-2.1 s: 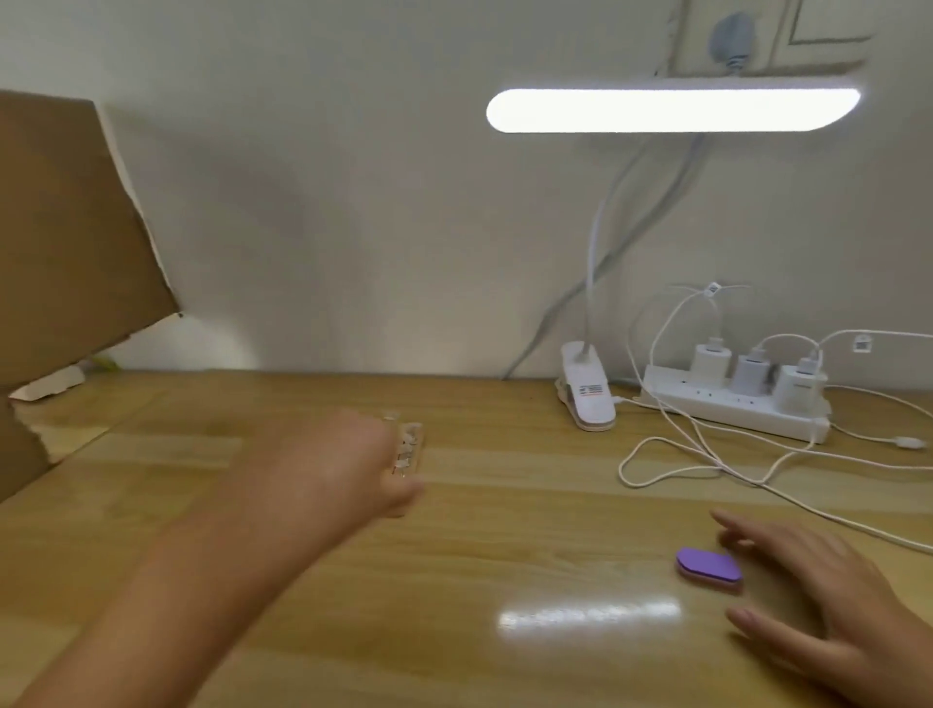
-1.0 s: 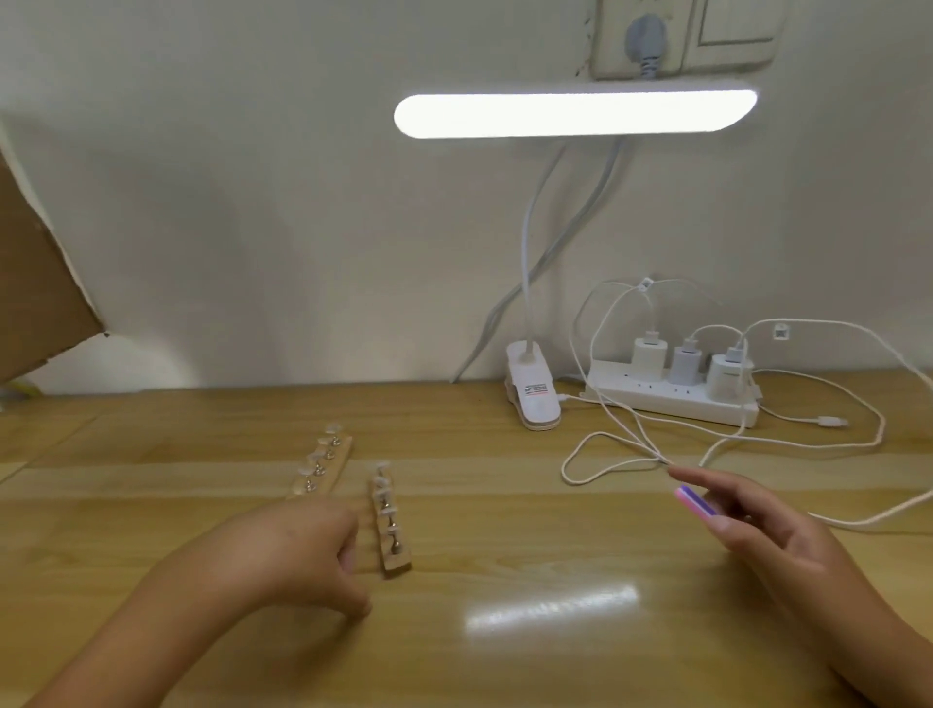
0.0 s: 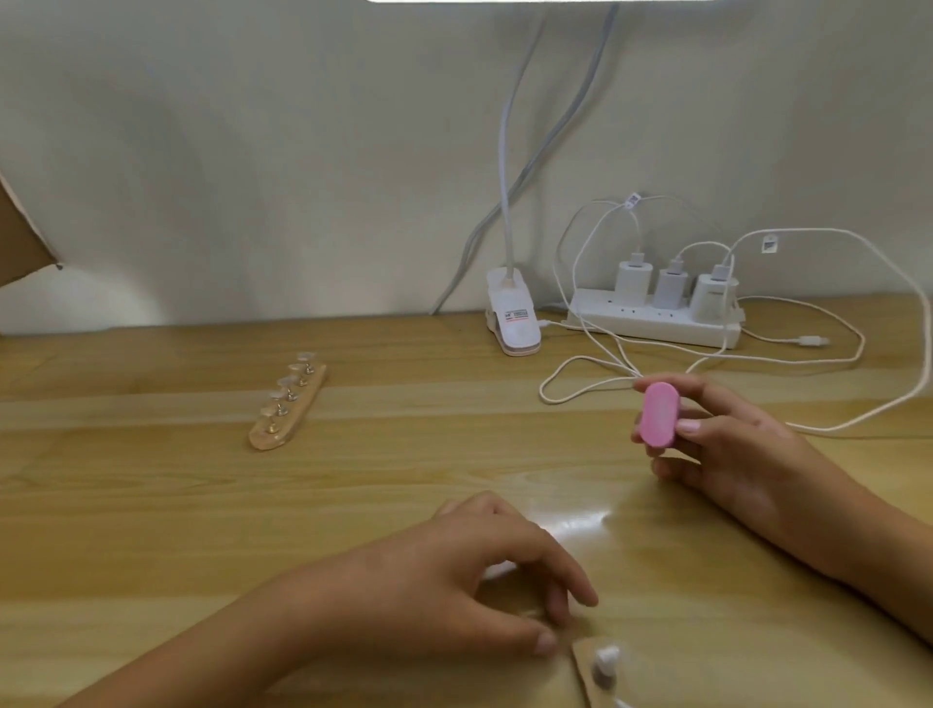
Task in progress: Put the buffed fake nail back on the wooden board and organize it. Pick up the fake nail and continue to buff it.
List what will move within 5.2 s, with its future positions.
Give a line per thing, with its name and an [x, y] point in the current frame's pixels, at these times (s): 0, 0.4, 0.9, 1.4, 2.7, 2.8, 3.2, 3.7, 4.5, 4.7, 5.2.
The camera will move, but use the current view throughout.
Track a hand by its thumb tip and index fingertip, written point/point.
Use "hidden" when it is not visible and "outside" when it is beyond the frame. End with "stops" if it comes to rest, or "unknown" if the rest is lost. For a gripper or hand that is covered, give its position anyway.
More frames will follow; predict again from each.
pink and purple nail buffer: [659, 415] [639, 425] [675, 386] [652, 415] [615, 452] [604, 460] [609, 493] [621, 487] [606, 534] [626, 489] [616, 495]
brown rough-edged nail holder board: [602, 686] outside [578, 550] [575, 556] [631, 679] stops
clear fake nail on metal stand: hidden hidden [597, 477] [583, 476] [596, 500] [599, 499] hidden hidden hidden [609, 509] hidden
clear fake nail on metal stand: hidden hidden [590, 499] [580, 500] [619, 620] stops
left hand: [561, 623]/[600, 568] outside/[695, 600] [577, 707]/[581, 498] [551, 551]/[568, 432] [608, 522]/[612, 501] [604, 522]/[617, 497] [609, 519]/[625, 509] [615, 523]/[634, 520] [606, 518]/[627, 519] [619, 512]/[633, 527] [612, 522]/[614, 517]
right hand: [681, 437]/[628, 390] [663, 442]/[618, 406] [713, 398]/[651, 359] [670, 429]/[616, 403] [648, 437]/[622, 430] [626, 481]/[611, 431] [619, 529]/[594, 450] [623, 533]/[607, 478] [611, 574]/[581, 485] [640, 525]/[609, 457] [625, 537]/[609, 471]

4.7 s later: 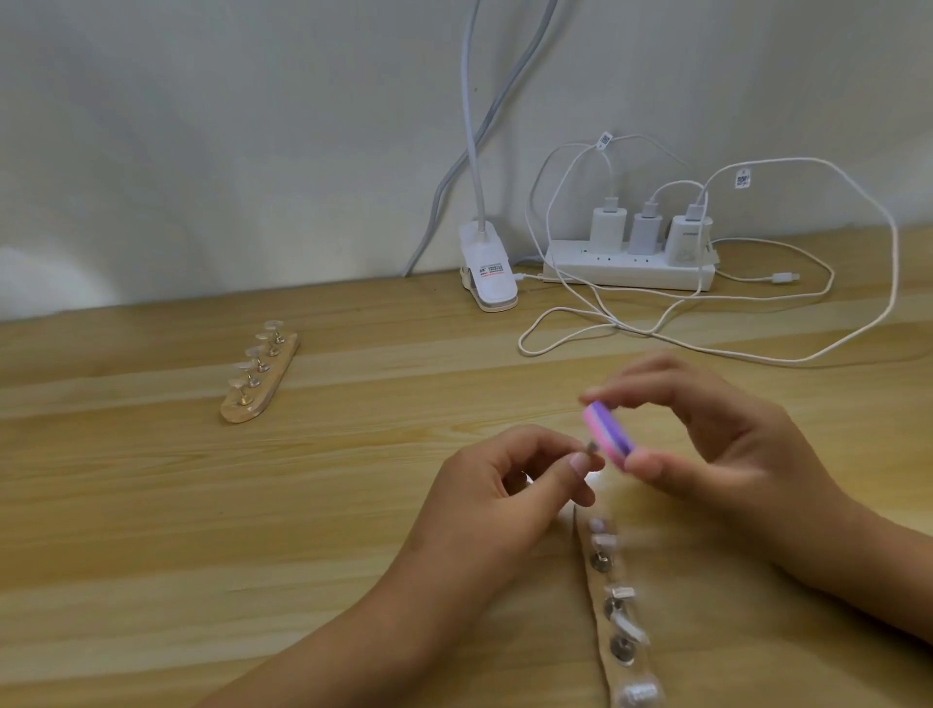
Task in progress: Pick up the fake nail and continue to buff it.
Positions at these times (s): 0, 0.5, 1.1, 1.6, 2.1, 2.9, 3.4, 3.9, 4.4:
left hand: [601, 450]/[615, 463] [594, 460]/[596, 456] [597, 459]/[598, 449] [594, 460]/[599, 451] [598, 460]/[594, 453] [593, 467]/[584, 473] [595, 460]/[585, 464] [590, 461]/[581, 463] [595, 453]/[582, 458]
right hand: [621, 458]/[588, 397] [607, 472]/[589, 411] [608, 465]/[593, 418] [606, 451]/[583, 426] [617, 429]/[579, 419] [606, 429]/[576, 424] [604, 436]/[578, 416] stops

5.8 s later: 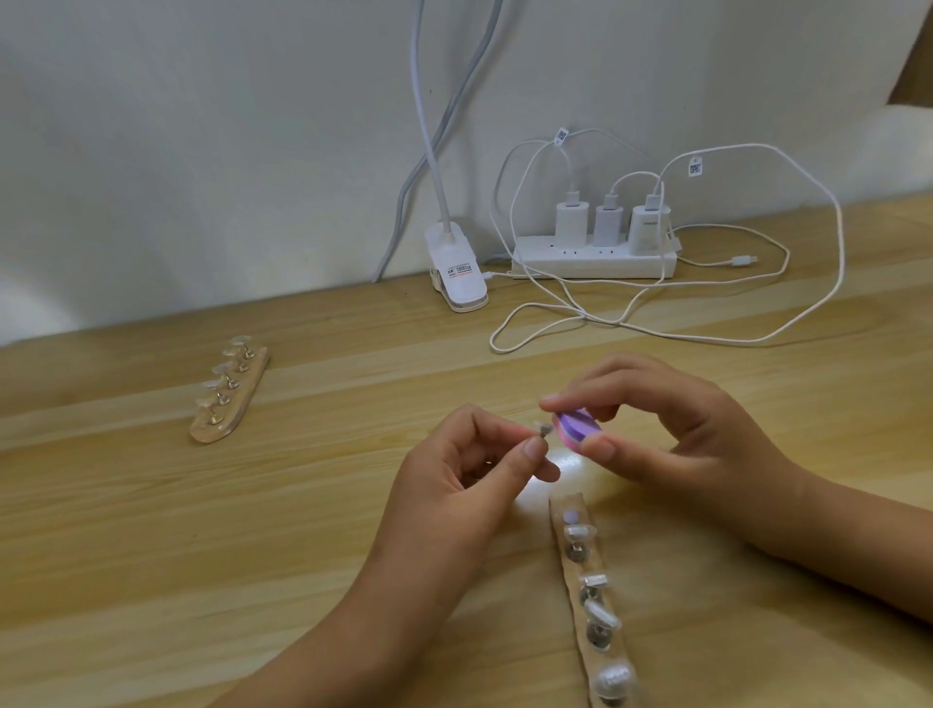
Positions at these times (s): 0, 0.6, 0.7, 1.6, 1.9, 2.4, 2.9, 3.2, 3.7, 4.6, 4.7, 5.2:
pink and purple nail buffer: [576, 428] [569, 427] [571, 440] [560, 423] [572, 425] [562, 424] [568, 422] [568, 424] [566, 426] [562, 415] [570, 401] [573, 422]
clear fake nail on metal stand: [542, 431] [556, 443] [557, 442] [558, 439] [562, 442] [562, 443] [561, 441] [561, 441] [556, 438] [544, 427] [540, 423] hidden
left hand: [546, 442]/[541, 450] [559, 454]/[552, 459] [556, 451]/[549, 459] [558, 454]/[549, 463] [560, 455]/[554, 460] [562, 458]/[555, 466] [560, 457]/[556, 456] [569, 452]/[553, 458] [558, 452]/[554, 455] [549, 446]/[547, 445] [541, 440]/[548, 429] [581, 454]/[565, 454]
right hand: [575, 435]/[545, 398] [578, 439]/[559, 408] [574, 450]/[557, 410] [578, 423]/[554, 412] [575, 409]/[558, 419] [576, 414]/[552, 416] [578, 404]/[557, 427] [576, 403]/[560, 428] [576, 409]/[561, 425] [558, 425]/[555, 407] [565, 410]/[554, 377] [575, 443]/[547, 394]

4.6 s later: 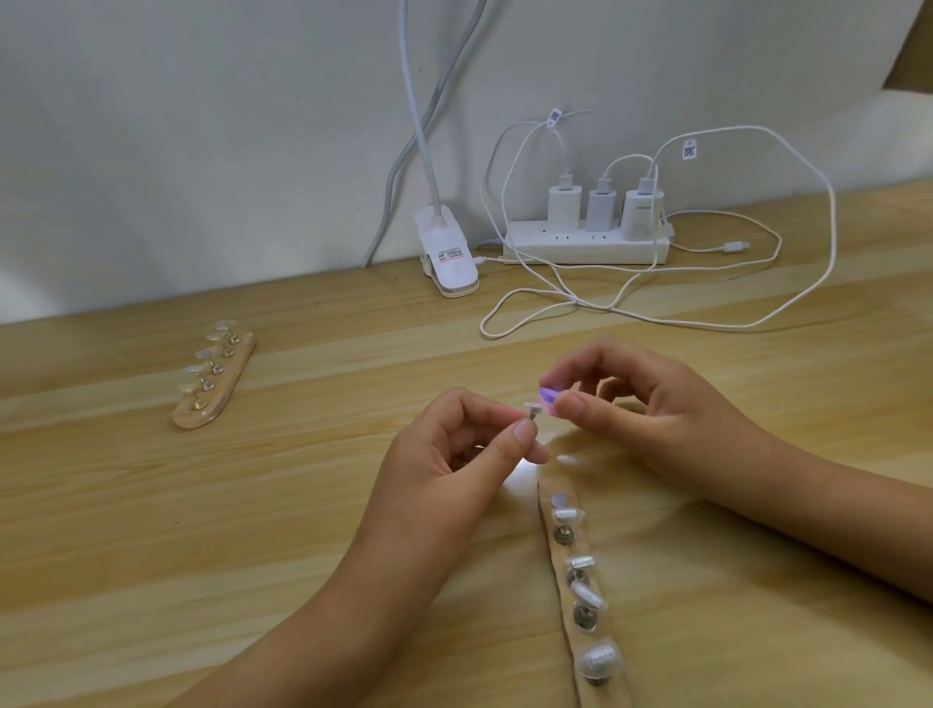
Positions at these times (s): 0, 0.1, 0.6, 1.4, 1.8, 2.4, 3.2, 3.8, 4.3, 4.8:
clear fake nail on metal stand: [532, 410] [528, 406] hidden hidden [542, 427] [545, 434] [545, 430] [552, 430] [542, 428] [541, 424]
left hand: [537, 429]/[535, 428] [529, 422]/[537, 412] [569, 437]/[553, 437] [561, 446]/[541, 437] [566, 453]/[539, 444] [557, 449]/[539, 442] [553, 448]/[545, 446] [562, 447]/[560, 438] [559, 446]/[554, 429] [554, 439]/[547, 424]
right hand: [547, 409]/[545, 391] [554, 394]/[544, 361] [564, 426]/[536, 377] [545, 439]/[536, 396] [567, 402]/[557, 404] stops

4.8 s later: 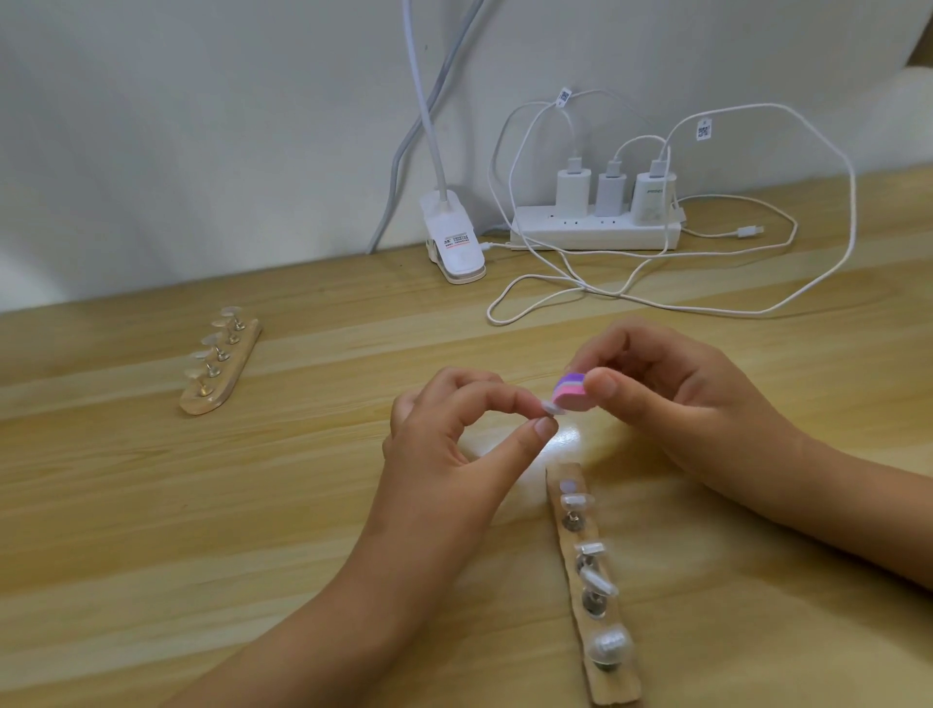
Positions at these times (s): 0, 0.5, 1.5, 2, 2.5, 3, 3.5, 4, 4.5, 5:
pink and purple nail buffer: [573, 391] [580, 402] [574, 402] [564, 402] [568, 397] [561, 401] [568, 401] [586, 361] [588, 346] [606, 327]
clear fake nail on metal stand: [551, 409] [552, 410] [547, 409] [542, 408] [551, 410] [552, 417] [550, 413] [551, 415] [576, 470] [576, 470]
clear fake nail on metal stand: [574, 511] [574, 511] [574, 511] [574, 511] [574, 511] [574, 511] [574, 511] [574, 511] [574, 511] [584, 492]
left hand: [564, 424]/[557, 409] [569, 427]/[556, 404] [558, 420]/[553, 400] [564, 415]/[549, 397] [563, 420]/[555, 405] [569, 427]/[560, 405] [566, 423]/[557, 400] [571, 433]/[563, 429] [562, 474]/[567, 452] [610, 518]/[591, 476]
right hand: [577, 384]/[568, 391] [580, 386]/[575, 400] [572, 390]/[575, 398] [570, 413]/[578, 406] [572, 388]/[564, 389] [570, 402]/[567, 403] [570, 408]/[573, 406] [594, 358]/[587, 364] [599, 334]/[586, 342] [633, 292]/[581, 296]

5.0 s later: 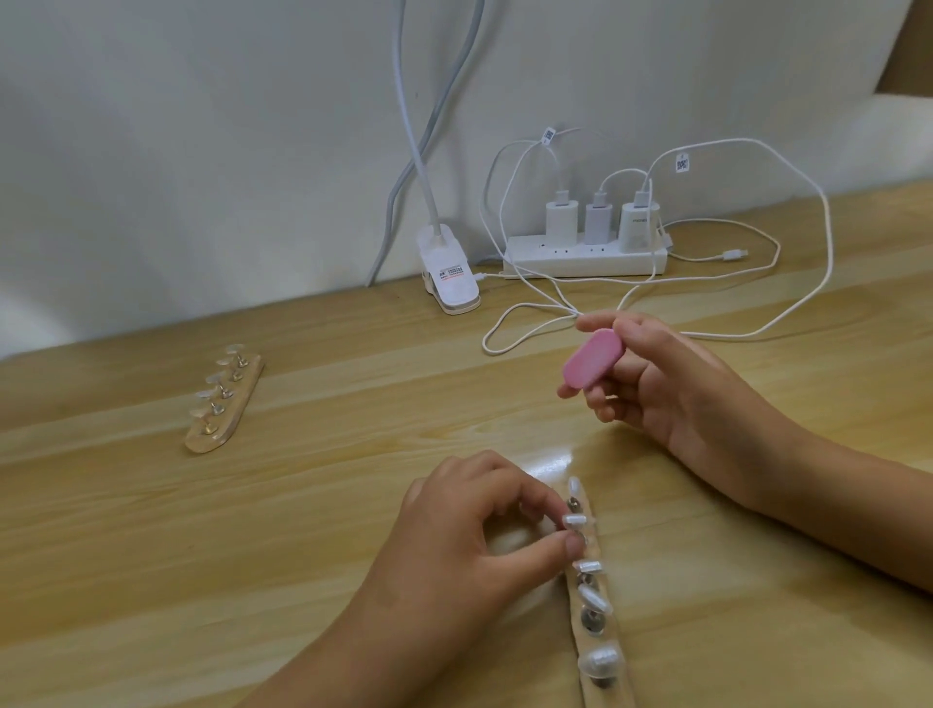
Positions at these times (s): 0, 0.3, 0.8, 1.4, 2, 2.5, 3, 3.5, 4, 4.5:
pink and purple nail buffer: [593, 359] [597, 342] [567, 428] [551, 438] [543, 431] [551, 461] [547, 438] [557, 435] [550, 432] [548, 434]
clear fake nail on metal stand: [576, 524] [537, 473] [531, 442] [537, 453] [536, 453] [539, 458] [542, 463] [532, 448] [535, 447] [542, 455]
left hand: [601, 550]/[584, 507] [560, 500]/[541, 490] [558, 463]/[553, 450] [548, 465]/[551, 460] [541, 466]/[552, 460] [539, 464]/[553, 456] [545, 469]/[555, 464] [536, 463]/[541, 464] [539, 466]/[532, 465] [546, 472]/[532, 469]
right hand: [616, 327]/[568, 329] [616, 308]/[559, 343] [570, 440]/[554, 412] [562, 458]/[540, 423] [554, 450]/[527, 412] [550, 467]/[533, 419] [553, 464]/[530, 419] [552, 454]/[540, 418] [563, 434]/[544, 423] [562, 427]/[542, 430]

